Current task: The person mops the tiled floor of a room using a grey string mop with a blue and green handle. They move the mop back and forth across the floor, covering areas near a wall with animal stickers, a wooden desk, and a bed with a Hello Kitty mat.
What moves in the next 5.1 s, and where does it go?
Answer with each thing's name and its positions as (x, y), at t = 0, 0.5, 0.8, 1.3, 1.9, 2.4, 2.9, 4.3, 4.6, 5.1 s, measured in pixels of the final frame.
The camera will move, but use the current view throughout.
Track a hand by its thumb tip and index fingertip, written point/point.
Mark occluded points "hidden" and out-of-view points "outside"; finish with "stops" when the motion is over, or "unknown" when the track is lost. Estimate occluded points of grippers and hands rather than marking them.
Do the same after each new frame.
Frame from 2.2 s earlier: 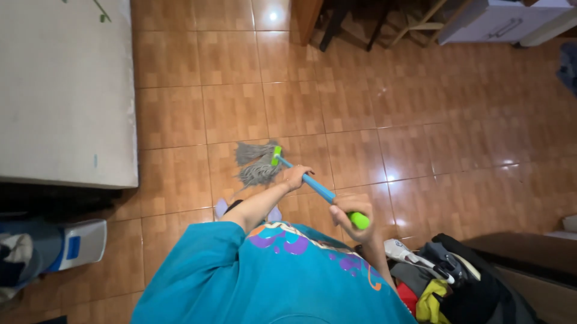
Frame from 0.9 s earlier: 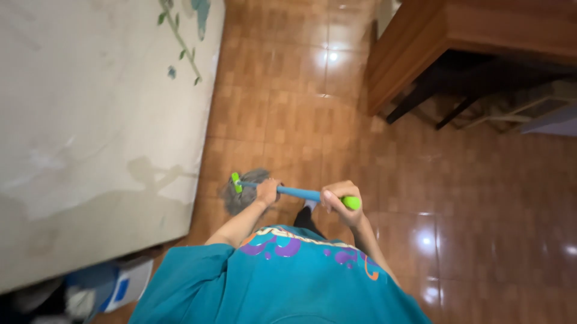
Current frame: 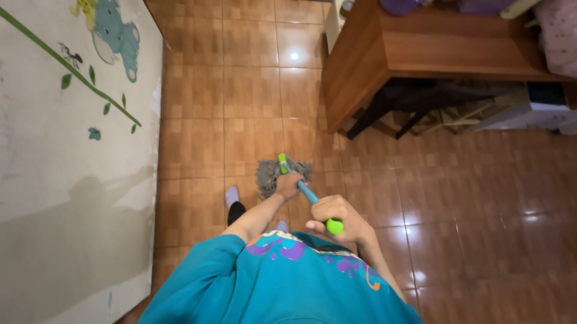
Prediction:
grey string mop with blue and green handle: (301, 185) (233, 135) (204, 123) (266, 87) (291, 46) (233, 10) (225, 5) outside outside outside
left hand: (303, 190)/(301, 183) (241, 147)/(241, 145) (210, 141)/(211, 138) (266, 114)/(272, 108) (299, 76)/(293, 79) (240, 49)/(242, 52) (231, 48)/(231, 41) outside outside outside
right hand: (307, 221)/(329, 230) (238, 128)/(256, 143) (227, 105)/(237, 122) (297, 41)/(303, 64) (292, 8)/(314, 21) outside outside outside outside outside

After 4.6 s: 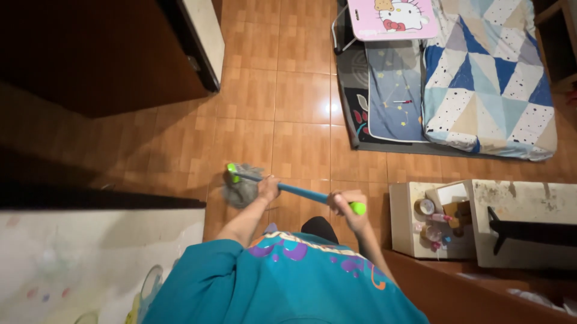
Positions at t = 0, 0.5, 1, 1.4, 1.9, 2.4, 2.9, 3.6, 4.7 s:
grey string mop with blue and green handle: (281, 186) (308, 151) (362, 102) (341, 73) (284, 41) (322, 10) outside outside outside
left hand: (281, 190)/(282, 182) (302, 166)/(304, 157) (352, 126)/(351, 121) (332, 104)/(331, 98) (280, 77)/(280, 75) (318, 57)/(321, 51) (341, 28)/(341, 23) (281, 2)/outside outside
right hand: (334, 195)/(336, 214) (364, 131)/(370, 153) (402, 81)/(415, 99) (386, 36)/(392, 58) outside/(328, 7) outside outside outside outside

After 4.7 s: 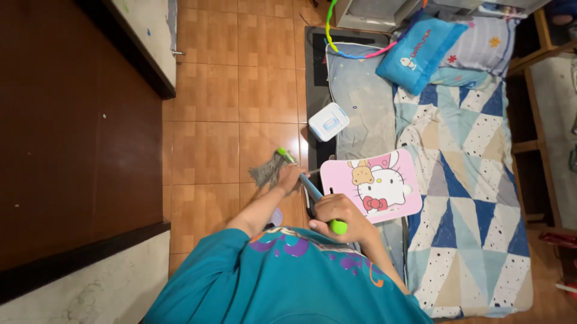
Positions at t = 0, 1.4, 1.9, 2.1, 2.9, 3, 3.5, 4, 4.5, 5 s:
grey string mop with blue and green handle: (303, 178) (244, 65) (305, 41) (300, 24) outside outside outside outside outside outside
left hand: (306, 176)/(303, 177) (247, 87)/(249, 89) (304, 72)/(310, 69) (301, 55)/(304, 58) (229, 15)/(231, 19) (233, 17)/(235, 20) (295, 7)/(298, 6) outside outside outside
right hand: (307, 220)/(332, 228) (265, 19)/(281, 35) outside/(334, 3) outside outside outside outside outside outside outside

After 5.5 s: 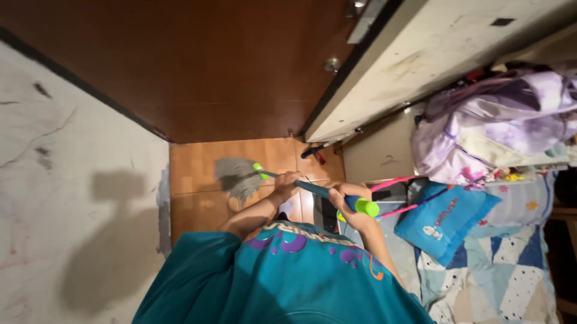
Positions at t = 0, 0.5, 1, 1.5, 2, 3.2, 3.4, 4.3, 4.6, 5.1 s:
grey string mop with blue and green handle: (298, 184) (321, 190) (266, 222) (269, 239) (330, 281) outside outside outside outside outside
left hand: (299, 186)/(304, 176) (322, 188)/(319, 193) (274, 211)/(277, 210) (273, 224)/(271, 221) (329, 260)/(323, 261) (243, 292)/(240, 289) (260, 303)/(253, 300) outside outside outside
right hand: (331, 188)/(341, 208) (335, 206)/(349, 224) (275, 261)/(295, 273) (292, 276)/(308, 291) outside outside outside outside outside outside

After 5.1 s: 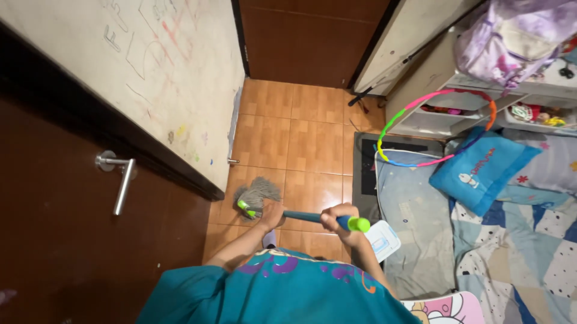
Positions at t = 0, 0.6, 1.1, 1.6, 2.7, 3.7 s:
grey string mop with blue and green handle: (288, 214) (384, 286) outside outside outside outside
left hand: (286, 213)/(284, 215) (371, 271)/(372, 272) (380, 309)/(372, 305) outside outside outside
right hand: (321, 215)/(332, 232) outside outside outside outside outside

